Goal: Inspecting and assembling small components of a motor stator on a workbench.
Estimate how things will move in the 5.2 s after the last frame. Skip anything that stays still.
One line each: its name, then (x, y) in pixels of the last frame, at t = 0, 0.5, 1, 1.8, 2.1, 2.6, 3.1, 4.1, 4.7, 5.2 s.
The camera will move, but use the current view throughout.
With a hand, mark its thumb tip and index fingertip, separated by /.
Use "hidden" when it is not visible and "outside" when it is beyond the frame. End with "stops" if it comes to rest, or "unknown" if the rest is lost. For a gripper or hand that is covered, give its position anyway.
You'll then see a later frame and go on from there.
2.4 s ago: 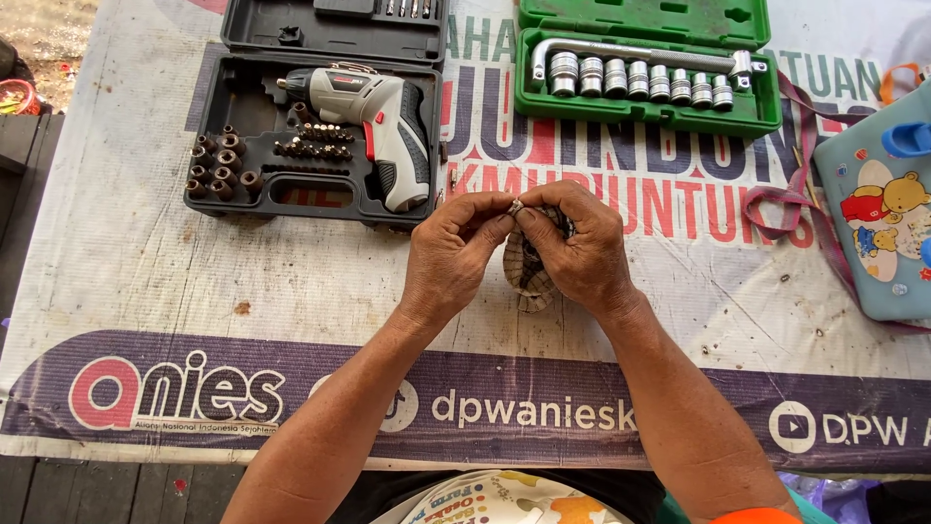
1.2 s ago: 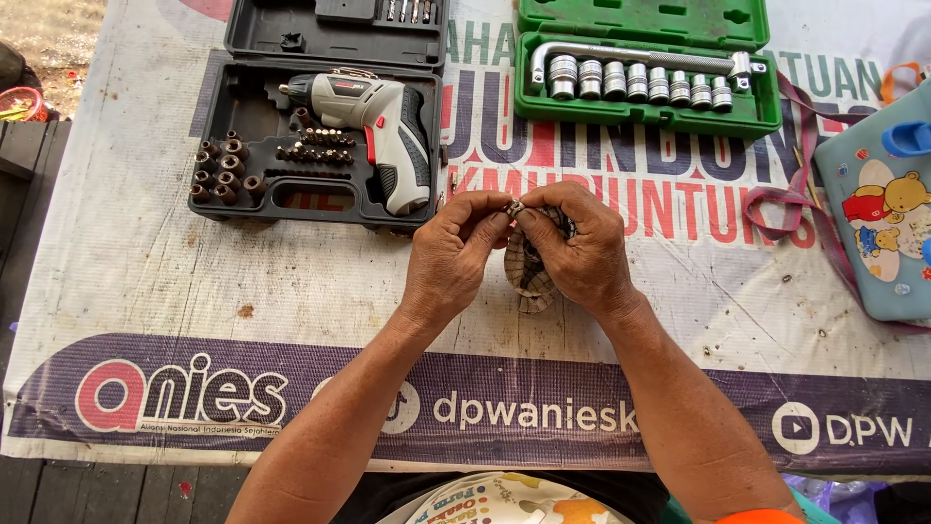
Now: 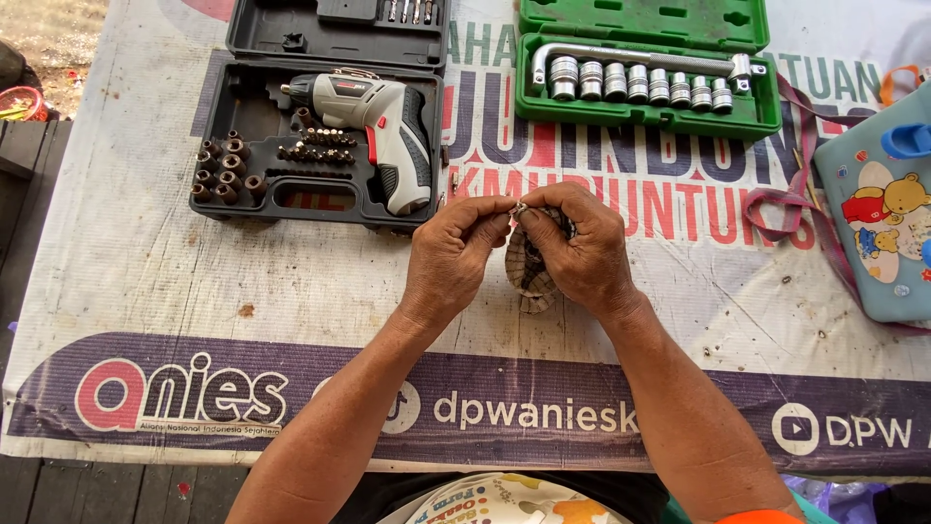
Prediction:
left hand: (505, 211)/(513, 201) (502, 216)/(495, 184) (504, 215)/(499, 181) (503, 215)/(497, 179) (498, 209)/(493, 178) (500, 210)/(475, 163) (505, 219)/(480, 161) (499, 213)/(473, 157) stops
right hand: (526, 208)/(526, 201) (518, 211)/(515, 199) (518, 212)/(516, 200) (520, 215)/(517, 205) (514, 219)/(511, 208) (518, 214)/(514, 204) (522, 211)/(518, 202) (520, 216)/(522, 199) (514, 218)/(511, 202) (513, 222)/(511, 211)

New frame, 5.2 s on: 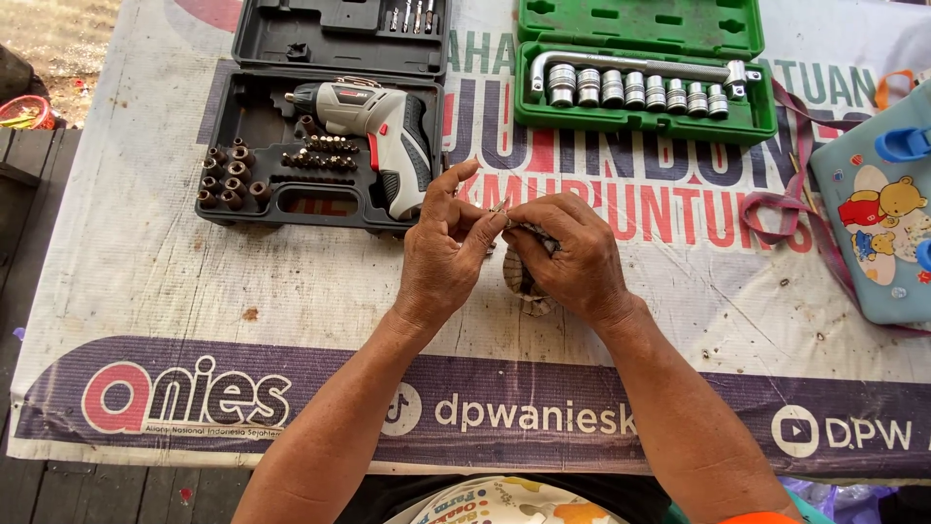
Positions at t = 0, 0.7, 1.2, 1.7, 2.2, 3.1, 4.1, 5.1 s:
left hand: (497, 216)/(471, 163) (499, 215)/(468, 163) (503, 223)/(472, 160) (506, 230)/(473, 156) (497, 216)/(476, 163) (501, 222)/(495, 173) (501, 223)/(476, 161) (499, 224)/(476, 163)
right hand: (512, 226)/(510, 215) (515, 222)/(513, 216) (516, 219)/(519, 208) (514, 218)/(511, 208) (518, 215)/(514, 199) (516, 217)/(515, 208) (519, 216)/(520, 210) (525, 212)/(527, 205)

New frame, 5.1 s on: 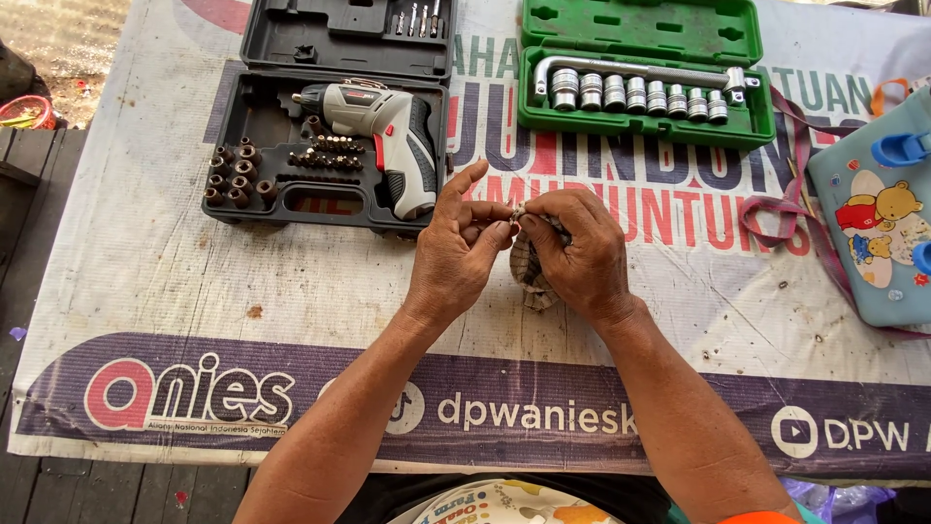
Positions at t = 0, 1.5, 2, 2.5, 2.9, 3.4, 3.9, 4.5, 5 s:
checkered cloth rag: (529, 262) (519, 274) (481, 292) (449, 286) (448, 286) (447, 282) (447, 281) (523, 260) (551, 269)
small metal screwdriver bit: (515, 217) (505, 211) (462, 225) (373, 185) (293, 155) stops
left hand: (503, 224)/(481, 164) (499, 218)/(497, 174) (457, 230)/(448, 185) (366, 206)/(360, 176) (280, 159)/(252, 116) (285, 150)/(247, 112) (291, 159)/(264, 130) (426, 225)/(436, 198) (502, 243)/(519, 228)
right hand: (528, 213)/(530, 206) (514, 221)/(512, 218) (469, 238)/(464, 232) (432, 234)/(424, 228) (430, 234)/(423, 227) (429, 235)/(422, 227) (430, 232)/(424, 225) (509, 200)/(508, 191) (538, 216)/(539, 203)

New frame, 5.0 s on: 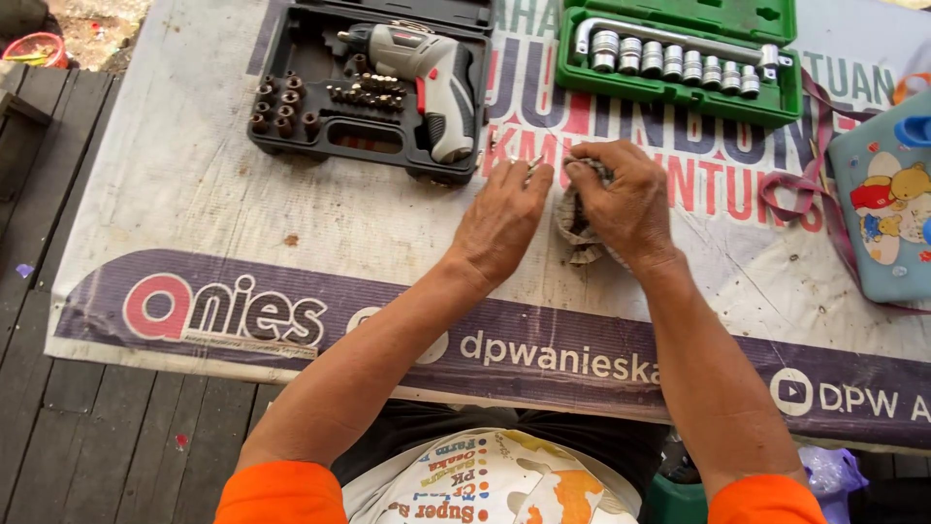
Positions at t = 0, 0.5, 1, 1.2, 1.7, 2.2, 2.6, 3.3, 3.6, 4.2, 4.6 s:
checkered cloth rag: (577, 217) (580, 209) (591, 205) (595, 198) (594, 198) (594, 201) (595, 203) (597, 205) stops
left hand: (532, 190)/(551, 175) (521, 180)/(544, 155) (541, 175)/(564, 145) (529, 171)/(562, 138) (545, 164)/(568, 142) (553, 162)/(577, 139) (567, 165)/(570, 122) (567, 175)/(579, 149) (573, 172)/(572, 148) stops
right hand: (570, 165)/(572, 152) (571, 170)/(572, 152) (592, 163)/(595, 147) (597, 159)/(601, 142) (594, 158)/(599, 144) (595, 162)/(596, 145) (591, 163)/(592, 149) (592, 165)/(593, 151) stops

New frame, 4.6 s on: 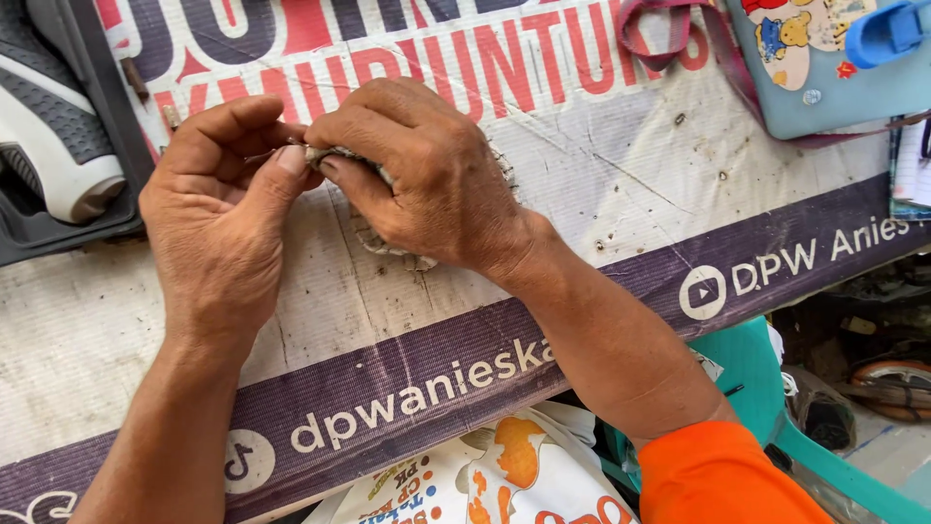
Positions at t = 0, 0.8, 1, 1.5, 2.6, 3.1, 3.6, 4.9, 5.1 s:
checkered cloth rag: (374, 211) (376, 215) (374, 212) (374, 216) (365, 215) (356, 214) (349, 206) (364, 213) (361, 210)
small metal screwdriver bit: (307, 151) (307, 150) (304, 151) (303, 148) (301, 146) (293, 136) (295, 147) (300, 143) (306, 148)
left hand: (299, 147)/(277, 106) (292, 147)/(262, 109) (291, 148)/(247, 103) (292, 147)/(245, 104) (294, 146)/(231, 92) (299, 154)/(231, 85) (307, 163)/(226, 85) (296, 154)/(285, 116) (313, 161)/(276, 101)
right hand: (327, 143)/(312, 140) (322, 148)/(315, 138) (323, 142)/(318, 134) (312, 148)/(319, 139) (316, 146)/(314, 144) (312, 145)/(307, 130) (311, 131)/(307, 117) (312, 142)/(312, 130) (317, 141)/(317, 129)

